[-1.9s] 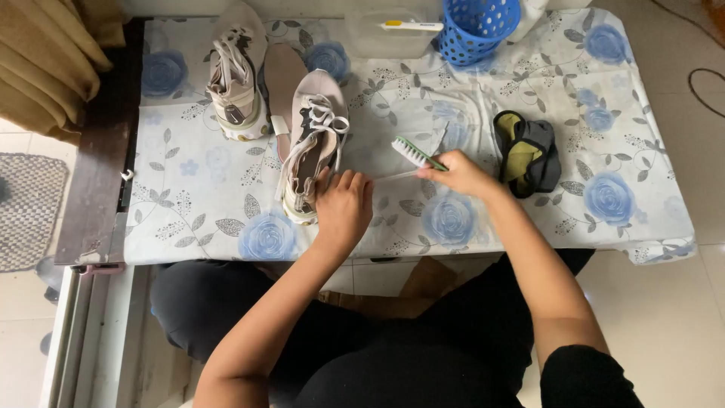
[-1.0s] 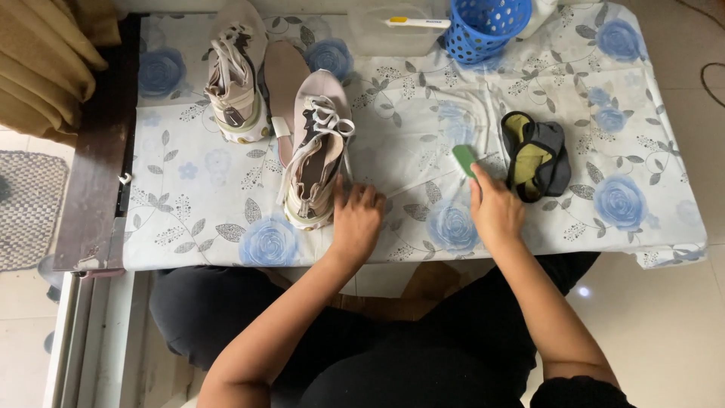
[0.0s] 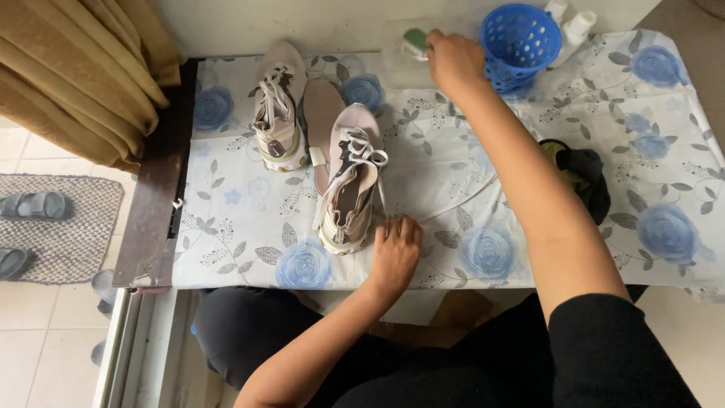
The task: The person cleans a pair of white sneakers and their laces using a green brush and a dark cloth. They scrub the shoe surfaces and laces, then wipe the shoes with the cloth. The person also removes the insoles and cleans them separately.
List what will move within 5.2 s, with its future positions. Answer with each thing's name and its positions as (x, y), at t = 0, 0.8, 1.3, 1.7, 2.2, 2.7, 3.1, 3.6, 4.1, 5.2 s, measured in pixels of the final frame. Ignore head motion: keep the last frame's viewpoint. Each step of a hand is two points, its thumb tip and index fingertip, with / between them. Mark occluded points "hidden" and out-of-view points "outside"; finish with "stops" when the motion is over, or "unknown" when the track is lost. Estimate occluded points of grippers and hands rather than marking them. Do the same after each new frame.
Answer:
green scrub brush: (418, 42) (499, 180) (443, 213) (440, 222) (475, 202) (516, 187) (523, 185) (511, 193) (438, 217) (506, 191)
white shoelace: (439, 213) (440, 212) (428, 225) (424, 225) (440, 214) (445, 213) (447, 218) (446, 225) (426, 233) (442, 216)
left hand: (404, 246)/(411, 224) (410, 250)/(415, 226) (408, 251)/(415, 227) (410, 249)/(414, 227) (410, 249)/(415, 227) (408, 248)/(414, 227) (412, 250)/(414, 236) (415, 254)/(416, 240) (415, 255)/(414, 241) (416, 243)/(416, 232)
right hand: (430, 50)/(431, 46) (505, 204)/(502, 191) (452, 234)/(447, 226) (446, 244)/(445, 238) (478, 227)/(475, 221) (520, 209)/(517, 202) (528, 206)/(523, 200) (513, 212)/(512, 205) (445, 236)/(440, 230) (503, 217)/(502, 209)

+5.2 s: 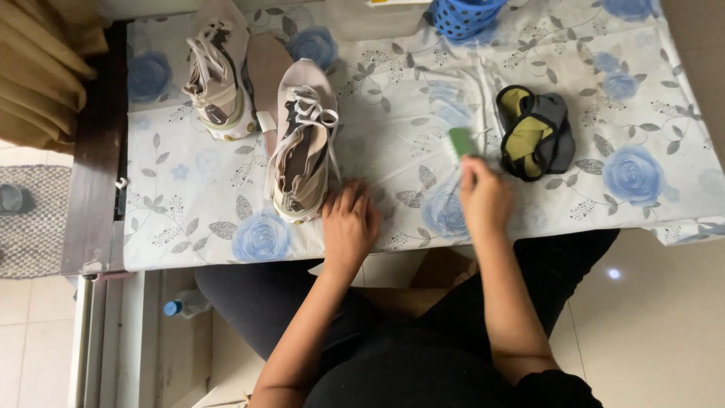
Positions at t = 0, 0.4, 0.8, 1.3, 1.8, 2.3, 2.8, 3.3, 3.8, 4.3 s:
green scrub brush: (462, 144) (458, 145) (435, 150) (478, 142) (486, 136) (512, 126) (507, 131) (369, 149) (362, 161) (383, 150)
white shoelace: (393, 173) (392, 173) (392, 175) (399, 176) (404, 178) (395, 139) (407, 151) (413, 148) (409, 146) (407, 140)
left hand: (367, 204)/(367, 192) (368, 206)/(368, 191) (368, 207)/(368, 191) (368, 207)/(368, 189) (373, 207)/(372, 194) (440, 146)/(452, 139) (449, 164)/(443, 139) (327, 157)/(335, 161) (334, 164)/(342, 161) (336, 160)/(339, 160)
right hand: (461, 171)/(460, 163) (459, 171)/(458, 164) (439, 179)/(437, 170) (480, 166)/(478, 156) (490, 156)/(488, 147) (519, 148)/(520, 136) (512, 154)/(513, 142) (378, 172)/(374, 163) (374, 184)/(368, 176) (389, 182)/(385, 171)

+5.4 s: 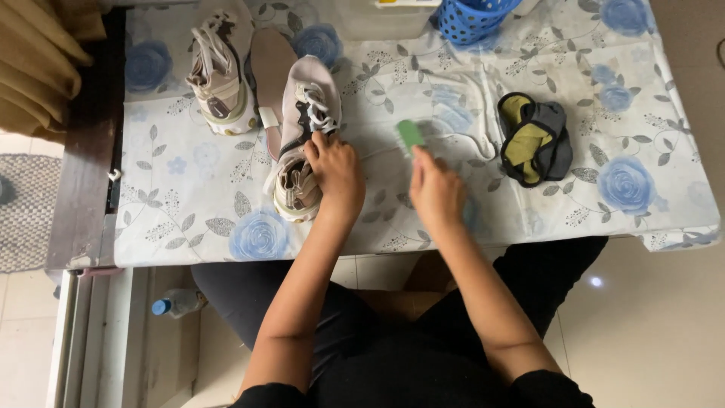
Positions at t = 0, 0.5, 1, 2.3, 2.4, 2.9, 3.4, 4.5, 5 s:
green scrub brush: (410, 136) (379, 143) (476, 130) (389, 155) (375, 152) (380, 147) (363, 156) (400, 130) (410, 127)
white shoelace: (425, 137) (408, 128) (405, 144) (414, 151) (413, 152) (415, 148) (409, 143) (424, 128) (437, 125)
left hand: (340, 162)/(346, 162) (347, 159)/(346, 162) (346, 155)/(349, 158) (336, 160)/(340, 160) (331, 158)/(339, 159) (336, 152)/(338, 151) (336, 152)/(337, 151) (331, 155)/(336, 151) (338, 154)/(341, 154)
right hand: (414, 166)/(411, 154) (387, 173)/(382, 159) (479, 152)/(477, 139) (396, 179)/(394, 167) (381, 181)/(377, 167) (389, 180)/(385, 167) (374, 193)/(367, 170) (406, 156)/(403, 143) (418, 159)/(414, 142)

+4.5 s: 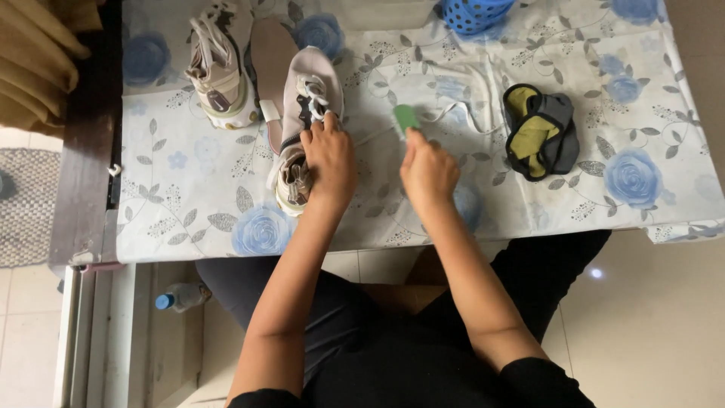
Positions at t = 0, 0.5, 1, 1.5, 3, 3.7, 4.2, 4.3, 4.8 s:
green scrub brush: (406, 121) (416, 119) (492, 120) (463, 120) (406, 159) (485, 129) (480, 134) (430, 148) (406, 173)
white shoelace: (429, 119) (443, 116) (427, 130) (416, 141) (430, 146) (413, 165) (410, 168) (411, 169) (426, 157)
left hand: (334, 148)/(339, 144) (342, 148)/(345, 147) (367, 148)/(371, 145) (390, 150)/(380, 154) (394, 169)/(388, 170) (371, 184)/(369, 187) stops
right hand: (411, 148)/(408, 135) (424, 152)/(420, 134) (499, 143)/(494, 128) (465, 143)/(461, 130) (415, 183)/(410, 173) (489, 152)/(487, 140) (485, 158)/(482, 146) (435, 178)/(432, 164) (418, 196)/(411, 184)

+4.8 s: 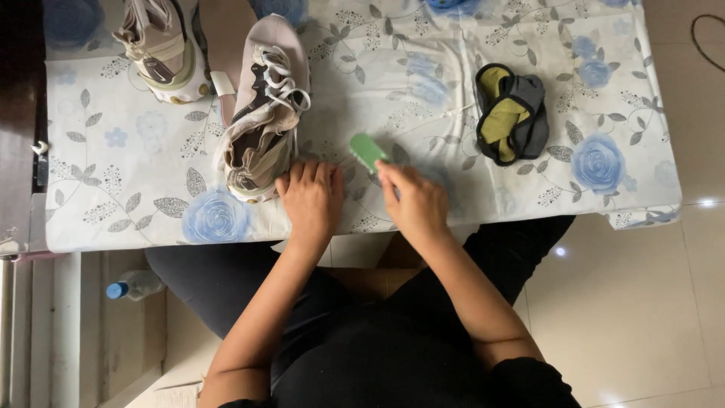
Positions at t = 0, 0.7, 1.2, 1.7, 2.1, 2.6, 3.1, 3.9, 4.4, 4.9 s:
green scrub brush: (369, 154) (456, 114) (452, 113) (446, 111) (453, 111) (463, 109) (457, 108) (402, 127) (392, 131) (434, 126)
white shoelace: (391, 137) (374, 148) (371, 149) (372, 153) (368, 150) (376, 149) (373, 149) (372, 148) (367, 150) (381, 144)
right hand: (382, 179)/(375, 166) (460, 138)/(457, 131) (457, 138)/(455, 133) (446, 136)/(446, 131) (455, 138)/(453, 132) (465, 135)/(464, 129) (459, 135)/(458, 127) (408, 155)/(404, 147) (400, 160)/(396, 150) (434, 158)/(434, 149)

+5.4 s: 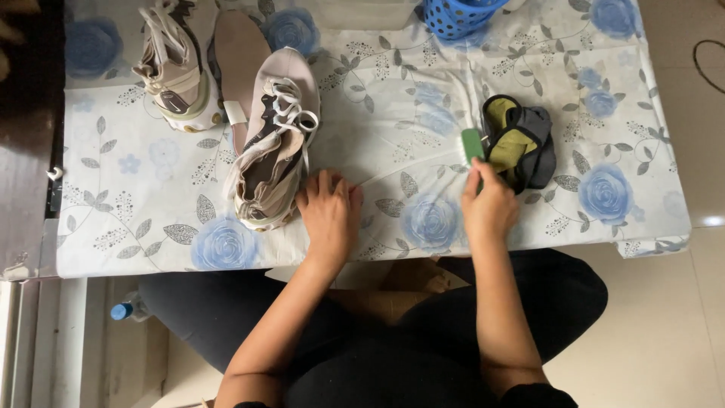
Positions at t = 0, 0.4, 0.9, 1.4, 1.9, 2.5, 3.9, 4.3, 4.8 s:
green scrub brush: (472, 147) (458, 151) (427, 156) (409, 165) (424, 160) (401, 152) (368, 170) (369, 169) (366, 158)
white shoelace: (389, 173) (387, 175) (383, 177) (377, 173) (379, 165) (370, 159) (390, 157) stops
left hand: (356, 193)/(344, 194) (352, 195)/(343, 196) (352, 194)/(344, 195) (351, 189)/(346, 191) (315, 171)/(315, 167) (324, 181)/(319, 174) (302, 148)/(308, 143) (310, 171)/(310, 162) (305, 174)/(305, 167)
right hand: (472, 176)/(471, 165) (457, 184)/(457, 170) (429, 189)/(427, 177) (415, 190)/(412, 179) (432, 184)/(429, 174) (406, 178)/(402, 166) (376, 195)/(372, 182) (379, 193)/(375, 181) (369, 184)/(368, 174)

